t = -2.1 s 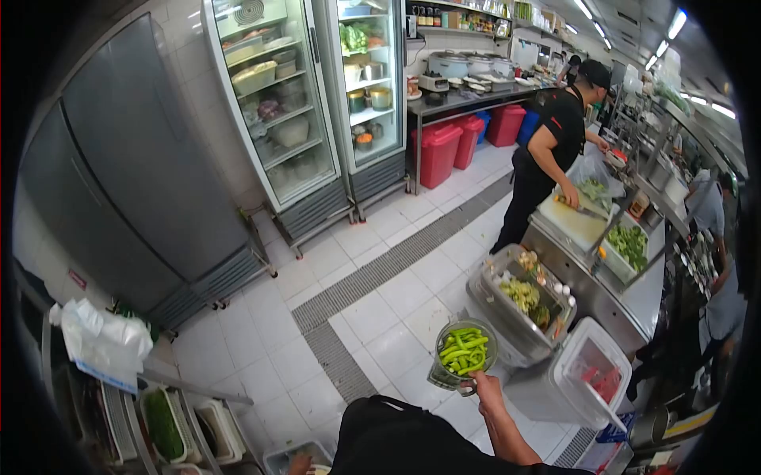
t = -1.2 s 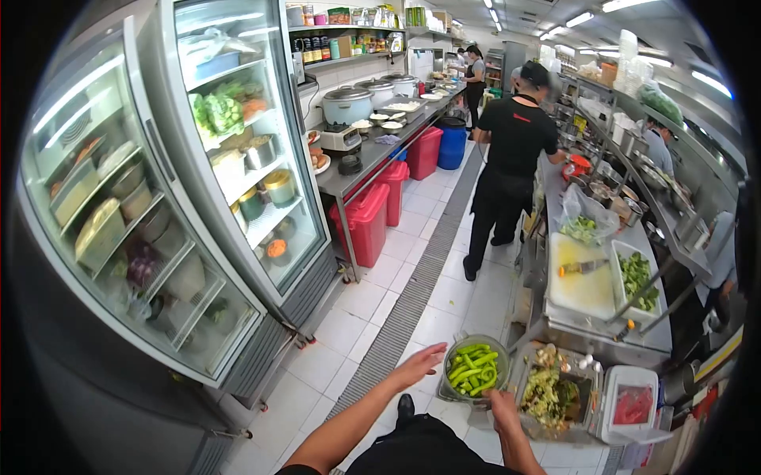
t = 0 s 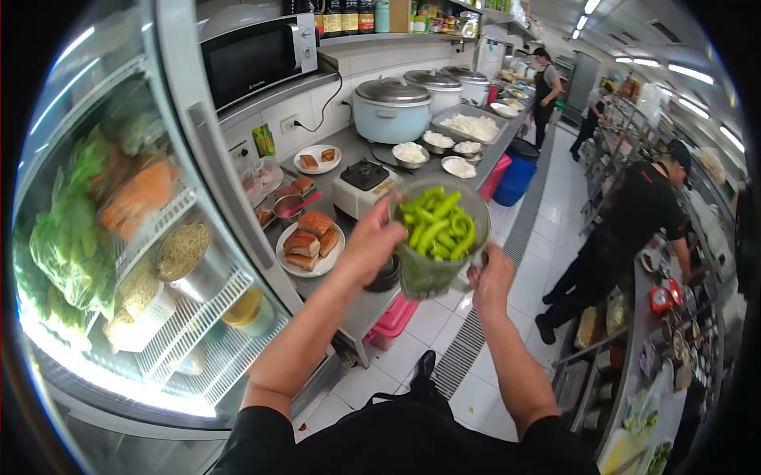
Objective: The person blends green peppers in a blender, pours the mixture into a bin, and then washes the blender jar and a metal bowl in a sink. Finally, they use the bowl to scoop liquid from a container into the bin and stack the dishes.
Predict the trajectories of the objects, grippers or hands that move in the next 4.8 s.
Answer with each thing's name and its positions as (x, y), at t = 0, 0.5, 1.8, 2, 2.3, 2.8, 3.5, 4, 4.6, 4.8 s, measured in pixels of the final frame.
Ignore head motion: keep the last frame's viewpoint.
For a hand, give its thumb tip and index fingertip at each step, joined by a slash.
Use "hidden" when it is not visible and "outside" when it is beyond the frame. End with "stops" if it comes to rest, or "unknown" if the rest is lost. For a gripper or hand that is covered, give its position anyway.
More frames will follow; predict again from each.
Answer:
clear blender jar: (436, 237) (372, 121) (359, 139) stops
black blender lid: (383, 277) (383, 277) (381, 264) (376, 265) (341, 129) (374, 91) (374, 99) stops
purple cloth: (451, 196) (451, 196) (413, 233) (406, 233) (428, 198) (432, 197) stops
left hand: (406, 228)/(410, 190) (361, 96)/(360, 87) (402, 262)/(379, 240) (398, 259)/(372, 241) (378, 115)/(335, 96) (392, 89)/(372, 73) (387, 89)/(372, 79) stops
right hand: (489, 237)/(476, 253) (403, 106)/(398, 112) (404, 235)/(408, 232) (408, 240)/(403, 233) (426, 202)/(424, 197) (427, 201)/(426, 195) (418, 188)/(417, 181) (401, 184)/(401, 178) unknown

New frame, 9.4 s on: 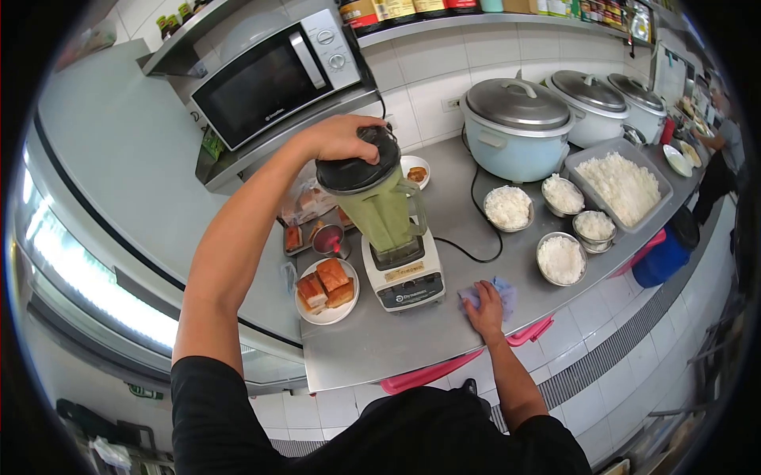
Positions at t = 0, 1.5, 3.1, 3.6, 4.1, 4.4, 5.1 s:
clear blender jar: (378, 205) (378, 205) (378, 205) (378, 205) (375, 199) (370, 196) (308, 260)
black blender lid: (358, 160) (342, 343) stops
black power cord: (497, 232) (497, 232) (466, 211) (469, 192) (469, 192) (469, 192) hidden
left hand: (373, 158)/(382, 123) (441, 331)/(435, 312) (448, 121)/(451, 125) (494, 194)/(486, 188) (447, 370)/(442, 366) (437, 467)/(442, 466) (353, 346)/(329, 324)
right hand: (468, 299)/(478, 282) (513, 334)/(510, 338) (610, 355)/(608, 360) (597, 291)/(594, 298) (421, 186)/(410, 198) (394, 179)/(402, 197) (329, 227)/(344, 256)

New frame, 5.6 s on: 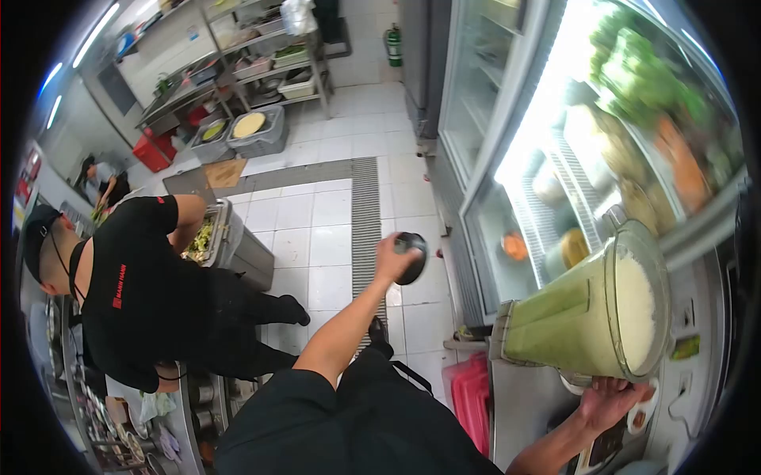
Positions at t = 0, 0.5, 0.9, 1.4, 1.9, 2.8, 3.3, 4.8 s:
clear blender jar: (585, 311) (481, 146) (412, 74) (330, 46) (278, 53) (217, 87) (216, 105) (217, 106)
black blender lid: (408, 258) (317, 181) (268, 143) (215, 151) (194, 142) (193, 175) (164, 170) (171, 172)
left hand: (415, 252)/(400, 235) (302, 164)/(307, 169) (251, 131)/(262, 132) (200, 145)/(208, 144) (182, 137)/(189, 137) (180, 173)/(187, 174) (153, 167)/(159, 171) (160, 171)/(167, 174)
right hand: (640, 380)/(635, 363) (523, 141)/(514, 164) (427, 58)/(426, 70) (334, 28)/(334, 35) (278, 35)/(277, 40) (213, 76)/(215, 78) (207, 94)/(212, 96) (203, 104)/(206, 103)

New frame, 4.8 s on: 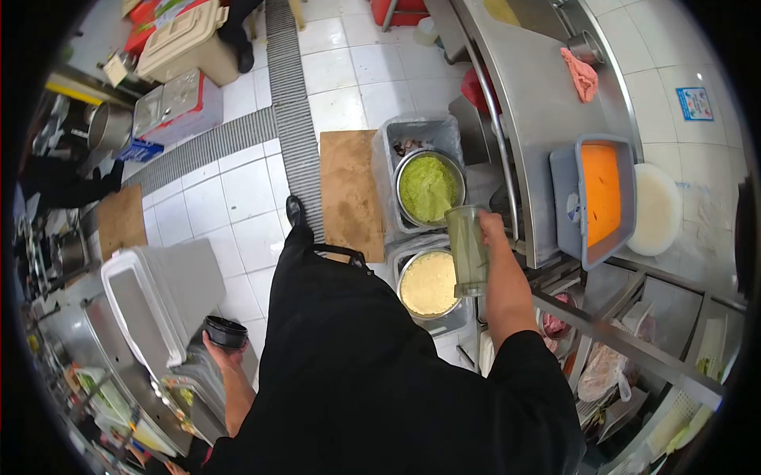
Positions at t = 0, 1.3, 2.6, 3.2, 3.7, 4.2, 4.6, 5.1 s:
clear blender jar: (468, 249) (575, 103) (585, 110) stops
black blender lid: (225, 332) (480, 25) (526, 80) stops
left hand: (202, 328)/(217, 318) (494, 11)/(502, 2) outside stops
right hand: (480, 207)/(481, 221) (597, 111)/(585, 109) (517, 11)/(515, 17) (467, 18)/(470, 24) (470, 23)/(469, 28) (442, 49)/(441, 54) (458, 35)/(456, 40) (458, 35)/(456, 39)

